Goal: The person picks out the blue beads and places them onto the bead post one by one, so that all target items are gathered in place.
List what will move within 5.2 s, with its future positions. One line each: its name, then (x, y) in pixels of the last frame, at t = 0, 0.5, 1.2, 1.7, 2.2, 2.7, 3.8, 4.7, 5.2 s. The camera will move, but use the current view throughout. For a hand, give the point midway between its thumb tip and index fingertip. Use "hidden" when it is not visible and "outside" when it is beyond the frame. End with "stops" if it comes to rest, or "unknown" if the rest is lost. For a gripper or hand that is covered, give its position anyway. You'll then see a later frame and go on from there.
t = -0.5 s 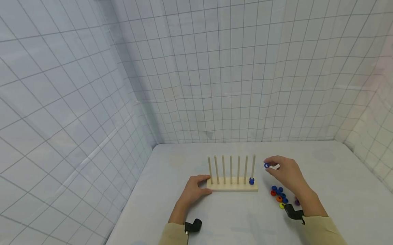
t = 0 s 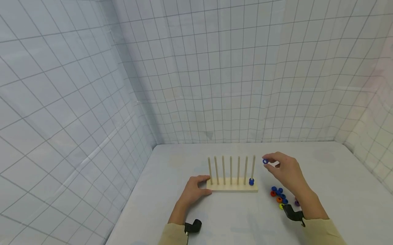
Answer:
blue bead: (265, 161) (262, 159) (259, 157) (257, 157) (255, 156) stops
right hand: (258, 162) (254, 159) (252, 158) (250, 158) (248, 157) stops

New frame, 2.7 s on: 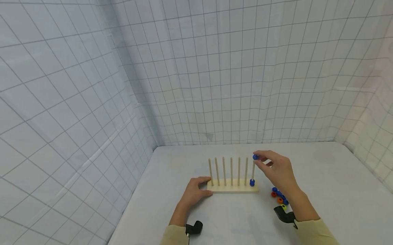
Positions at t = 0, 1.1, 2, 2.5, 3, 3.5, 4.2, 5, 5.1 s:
blue bead: (255, 157) (254, 157) (254, 157) (254, 158) (254, 160) (254, 161) (254, 164) (253, 167) (253, 167)
right hand: (248, 158) (246, 157) (246, 157) (246, 159) (246, 161) (246, 162) (246, 165) (246, 169) (246, 169)

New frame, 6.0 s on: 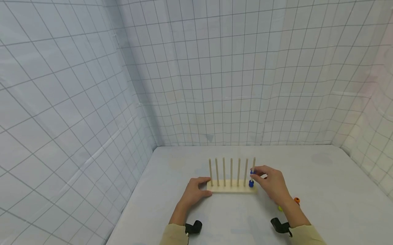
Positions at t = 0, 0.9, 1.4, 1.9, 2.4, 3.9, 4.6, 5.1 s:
right hand: (244, 173) (244, 177) (243, 180) (246, 176) (255, 176) (271, 189) stops

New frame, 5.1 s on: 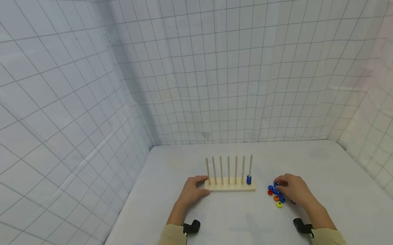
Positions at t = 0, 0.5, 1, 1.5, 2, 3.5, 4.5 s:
blue bead: (276, 184) (277, 182) (276, 178) (276, 177) (271, 174) (264, 163) (258, 157)
right hand: (268, 186) (269, 183) (269, 179) (268, 176) (264, 174) (256, 163) (251, 157)

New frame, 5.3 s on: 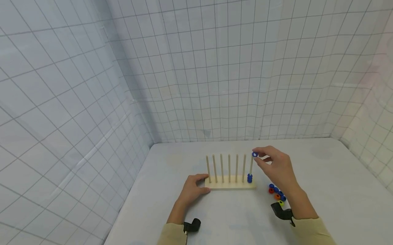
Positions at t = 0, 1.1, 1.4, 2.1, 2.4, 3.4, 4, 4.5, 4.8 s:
blue bead: (255, 154) (253, 154) (252, 154) (252, 156) (252, 157) (253, 160) (253, 161) stops
right hand: (248, 155) (246, 154) (245, 155) (245, 156) (245, 156) (245, 160) (245, 162) stops

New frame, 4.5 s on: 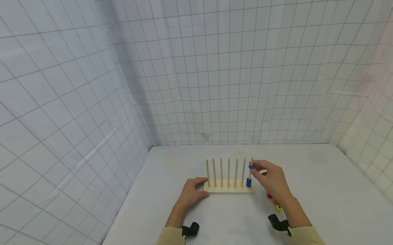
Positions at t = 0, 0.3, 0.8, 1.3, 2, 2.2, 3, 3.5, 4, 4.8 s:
blue bead: (252, 167) (251, 168) (251, 170) (250, 172) (249, 175) stops
right hand: (244, 167) (244, 168) (244, 170) (243, 172) (243, 175) (243, 176) (243, 178) (242, 178) (243, 178) (251, 179)

